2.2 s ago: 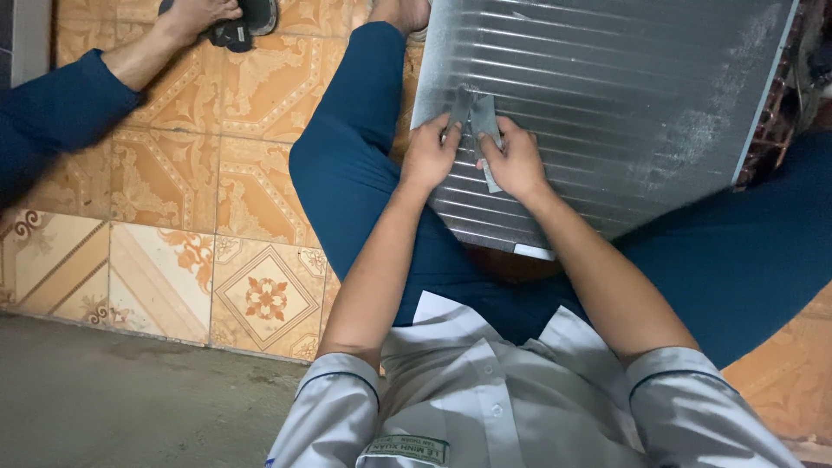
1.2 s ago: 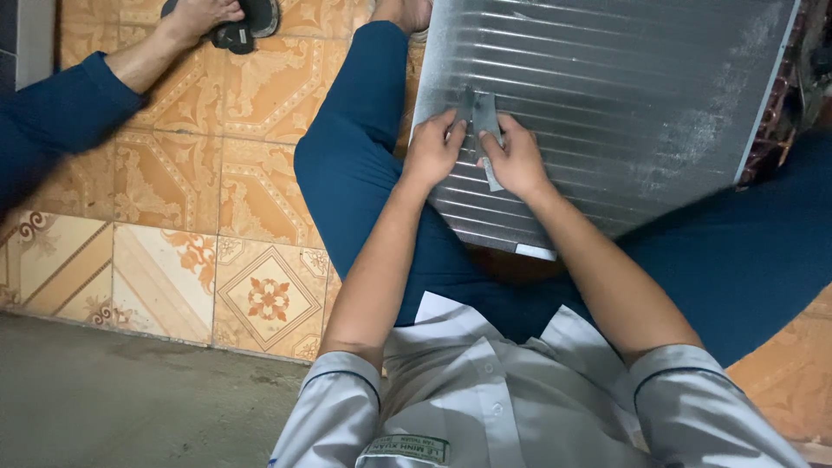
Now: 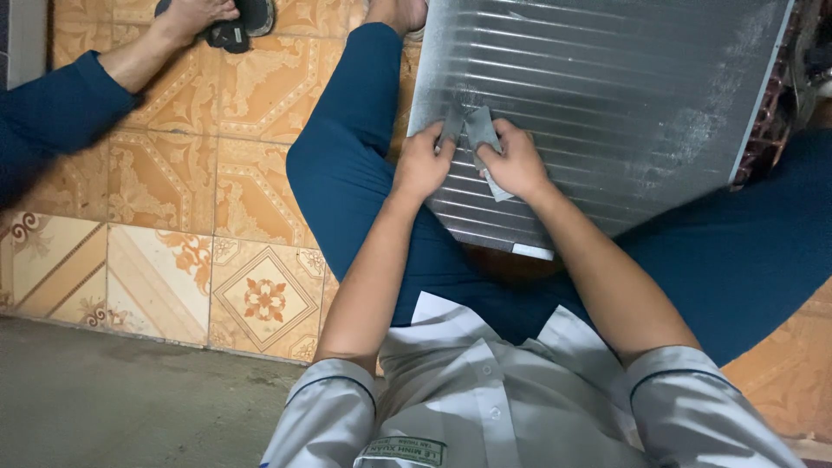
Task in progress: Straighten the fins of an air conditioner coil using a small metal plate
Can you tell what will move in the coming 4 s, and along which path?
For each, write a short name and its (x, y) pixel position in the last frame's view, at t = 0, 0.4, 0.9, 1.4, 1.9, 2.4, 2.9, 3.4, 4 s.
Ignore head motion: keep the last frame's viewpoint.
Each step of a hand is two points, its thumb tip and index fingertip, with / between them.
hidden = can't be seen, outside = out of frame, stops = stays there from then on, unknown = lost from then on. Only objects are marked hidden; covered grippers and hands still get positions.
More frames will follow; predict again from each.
right hand: (485, 147)/(482, 140) (479, 151)/(481, 143) (474, 151)/(478, 142) (477, 154)/(479, 147) (477, 148)/(476, 140) (481, 153)/(476, 142) (476, 152)/(476, 146) (474, 154)/(474, 142) (469, 155)/(478, 142)

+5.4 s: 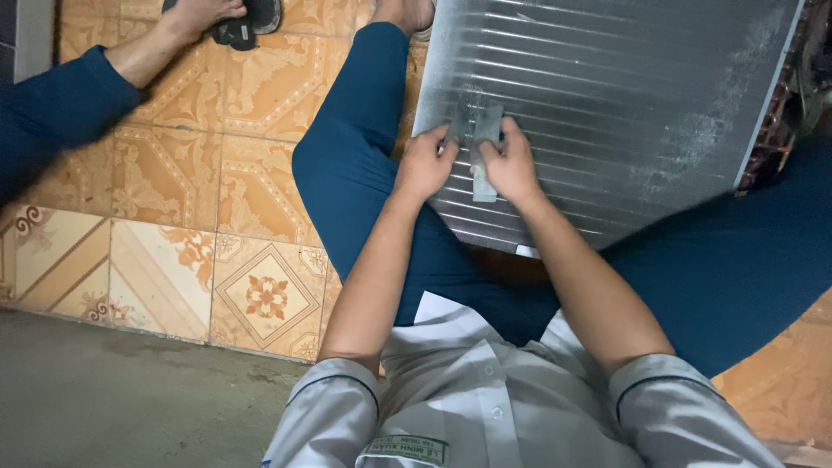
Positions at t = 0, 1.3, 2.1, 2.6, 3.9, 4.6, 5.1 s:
narrow metal plate with white tape: (454, 130) (497, 149) (507, 163) (508, 161) (519, 170) stops
wide gray metal plate: (486, 151) (600, 149) (579, 163) (579, 160) (567, 179) stops
left hand: (453, 145)/(454, 135) (487, 170)/(495, 157) (494, 180)/(504, 164) (496, 177)/(506, 162) (509, 191)/(518, 170) (495, 181)/(505, 161) (498, 185)/(512, 166)
right hand: (479, 145)/(481, 134) (613, 171)/(607, 138) (587, 170)/(593, 166) (588, 168)/(595, 162) (564, 183)/(568, 170) (572, 180)/(575, 158) (569, 180)/(570, 161)

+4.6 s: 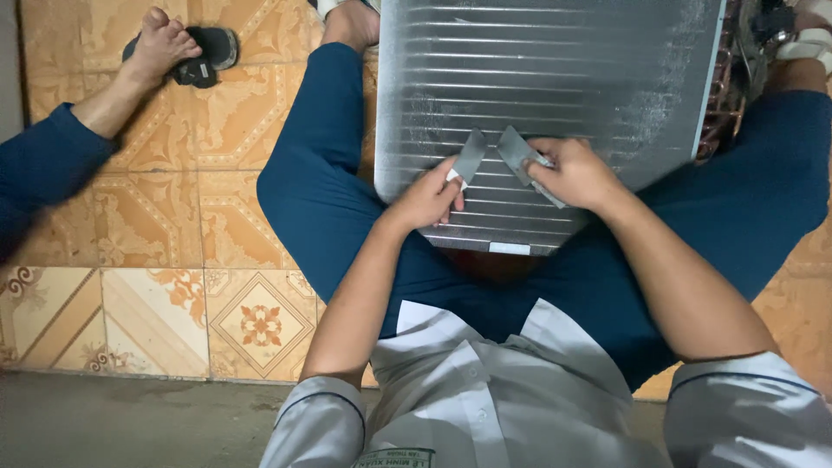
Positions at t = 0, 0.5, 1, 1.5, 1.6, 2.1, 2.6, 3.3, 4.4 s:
narrow metal plate with white tape: (467, 160) (472, 163) (471, 164) (472, 167) (473, 166) (475, 162) (380, 114) (401, 146) (402, 161)
wide gray metal plate: (528, 165) (524, 167) (524, 166) (525, 167) (524, 167) (522, 167) (529, 132) (460, 149) (453, 159)
left hand: (455, 181)/(464, 161) (459, 186)/(470, 165) (460, 185)/(472, 167) (459, 187)/(472, 171) (460, 187)/(471, 170) (464, 182)/(477, 161) (382, 139)/(371, 114) (392, 167)/(390, 150) (397, 177)/(398, 165)
right hand: (527, 171)/(528, 149) (523, 171)/(524, 152) (527, 170)/(525, 154) (524, 171)/(524, 154) (524, 171)/(524, 154) (518, 171)/(514, 152) (535, 140)/(532, 117) (464, 178)/(475, 146) (460, 185)/(470, 153)

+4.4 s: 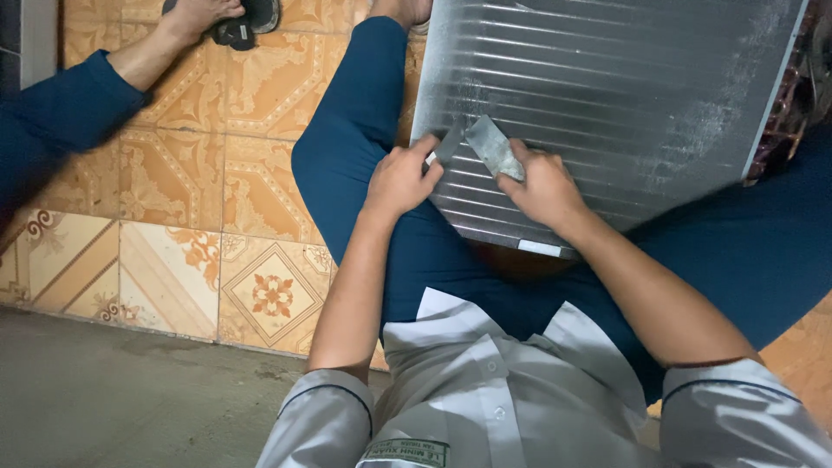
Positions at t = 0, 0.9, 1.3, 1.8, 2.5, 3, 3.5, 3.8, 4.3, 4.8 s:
narrow metal plate with white tape: (443, 147) (446, 143) (439, 132) (446, 138) (427, 125) (431, 132) (427, 127) stops
wide gray metal plate: (497, 151) (501, 148) (507, 135) (501, 143) (556, 148) stops
left hand: (436, 163)/(438, 151) (436, 161)/(439, 147) (429, 153)/(429, 139) (437, 157)/(437, 139) (419, 146)/(418, 133) stops
right hand: (500, 179)/(512, 146) (494, 178)/(507, 141) (503, 169)/(517, 126) (499, 177)/(509, 138) (553, 369)/(532, 372) unknown

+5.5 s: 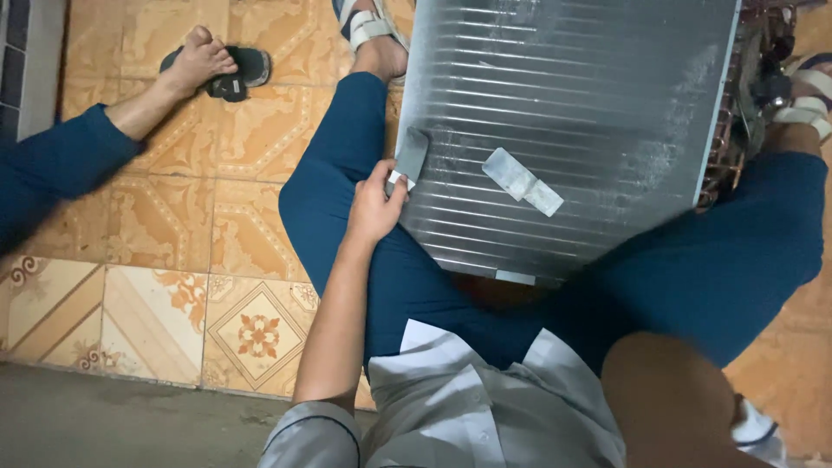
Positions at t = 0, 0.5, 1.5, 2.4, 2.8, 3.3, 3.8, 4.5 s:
narrow metal plate with white tape: (410, 159) (408, 161) (414, 166) (430, 151) (430, 157) (429, 161) (434, 156) (434, 153)
wide gray metal plate: (523, 182) (523, 182) (509, 167) (506, 140) (502, 139) (489, 154) stops
left hand: (403, 180)/(404, 170) (400, 179)/(396, 164) (406, 186)/(405, 172) (426, 177)/(423, 157) (428, 182)/(427, 170) (425, 179)/(425, 171) (430, 175)/(430, 158) (427, 175)/(427, 158)
right hand: (650, 443)/outside (458, 318)/(441, 292) (519, 199)/(532, 169) (515, 174)/(524, 134) (511, 173)/(521, 137) (498, 183)/(507, 147) (494, 184)/(503, 152) (490, 184)/(501, 149)

